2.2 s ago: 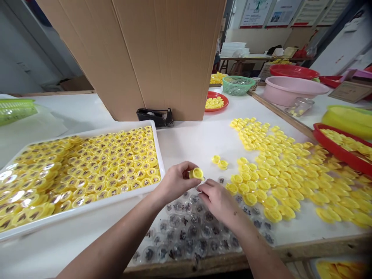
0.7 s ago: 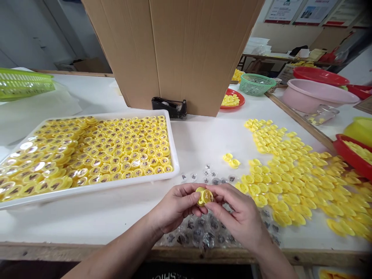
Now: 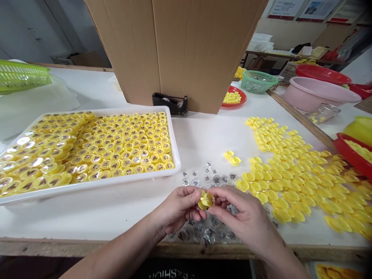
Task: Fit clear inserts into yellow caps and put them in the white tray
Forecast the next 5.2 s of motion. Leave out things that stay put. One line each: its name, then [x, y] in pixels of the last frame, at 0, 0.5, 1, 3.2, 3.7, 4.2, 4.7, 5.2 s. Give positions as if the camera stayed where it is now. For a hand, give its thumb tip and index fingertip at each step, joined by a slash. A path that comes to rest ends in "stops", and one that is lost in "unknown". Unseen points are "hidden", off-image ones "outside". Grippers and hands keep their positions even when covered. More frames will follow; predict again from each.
yellow plastic cap: [206, 201] [207, 202] [206, 199] [167, 179] [59, 149] hidden hidden hidden
left hand: [204, 193]/[212, 199] [206, 195]/[212, 197] [205, 194]/[212, 195] [168, 187]/[171, 179] [67, 160]/[72, 155] [67, 164]/[71, 165] [168, 149]/[169, 147] [234, 156]/[231, 149]

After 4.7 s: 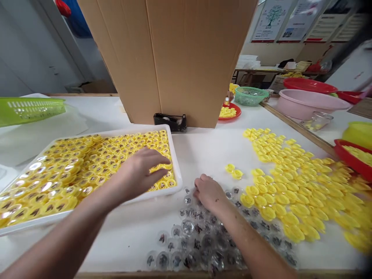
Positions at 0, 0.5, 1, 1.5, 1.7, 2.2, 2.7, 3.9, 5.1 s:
yellow plastic cap: [230, 168] [232, 167] [226, 188] [211, 205] [211, 208] [210, 210] [207, 209] [206, 210] [201, 206]
clear printed insert: hidden hidden [242, 193] [213, 205] [212, 208] [211, 210] [209, 210] [208, 211] hidden
left hand: [169, 169]/[170, 165] [235, 170]/[232, 162] [226, 193]/[228, 184] [218, 215]/[213, 204] [214, 217]/[213, 206] [209, 208]/[210, 204] [206, 205]/[206, 201] [205, 213]/[204, 203] [202, 209]/[206, 200]
right hand: [199, 192]/[197, 192] [226, 207]/[221, 210] [250, 198]/[244, 190] [224, 213]/[213, 196] [217, 215]/[213, 203] [214, 213]/[207, 199] [215, 214]/[205, 202] [211, 214]/[207, 207] unknown

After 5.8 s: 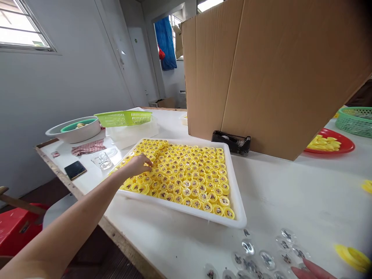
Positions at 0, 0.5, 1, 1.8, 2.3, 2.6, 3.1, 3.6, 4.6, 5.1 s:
yellow plastic cap: [352, 257] [352, 257] [352, 257] [357, 241] [274, 274] [279, 274] outside outside outside outside
clear printed insert: hidden hidden hidden hidden [311, 264] outside outside outside outside outside
left hand: [151, 169]/[153, 166] [147, 168]/[150, 169] [296, 229]/[295, 223] [356, 246]/[350, 234] outside/[275, 261] outside/[281, 276] [284, 272]/[284, 269] outside/[282, 269] outside/[289, 274] outside/[290, 274]

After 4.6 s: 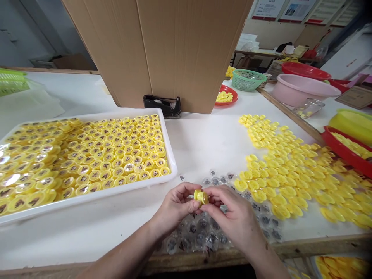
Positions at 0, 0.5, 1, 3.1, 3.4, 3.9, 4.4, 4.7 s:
yellow plastic cap: [201, 198] [197, 198] [199, 198] [49, 158] hidden hidden hidden hidden
left hand: [201, 204]/[201, 190] [200, 207]/[200, 190] [201, 202]/[201, 189] [59, 162]/[60, 160] [66, 149]/[65, 144] [222, 159]/[225, 157] [226, 159]/[230, 159] [222, 152]/[223, 151]
right hand: [207, 202]/[204, 196] [204, 203]/[199, 199] [203, 202]/[199, 193] [206, 181]/[205, 176] [188, 175]/[186, 178] [179, 184]/[177, 177] [165, 215]/[164, 197] [168, 224]/[170, 210]

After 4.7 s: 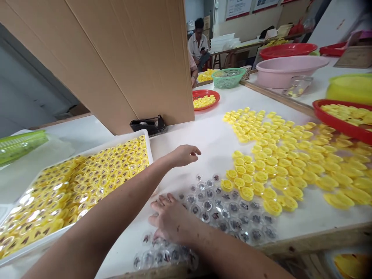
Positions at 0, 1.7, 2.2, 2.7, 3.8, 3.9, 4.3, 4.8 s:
yellow plastic cap: [227, 185] hidden hidden [170, 202] [168, 205] [168, 206] [169, 205] [166, 210]

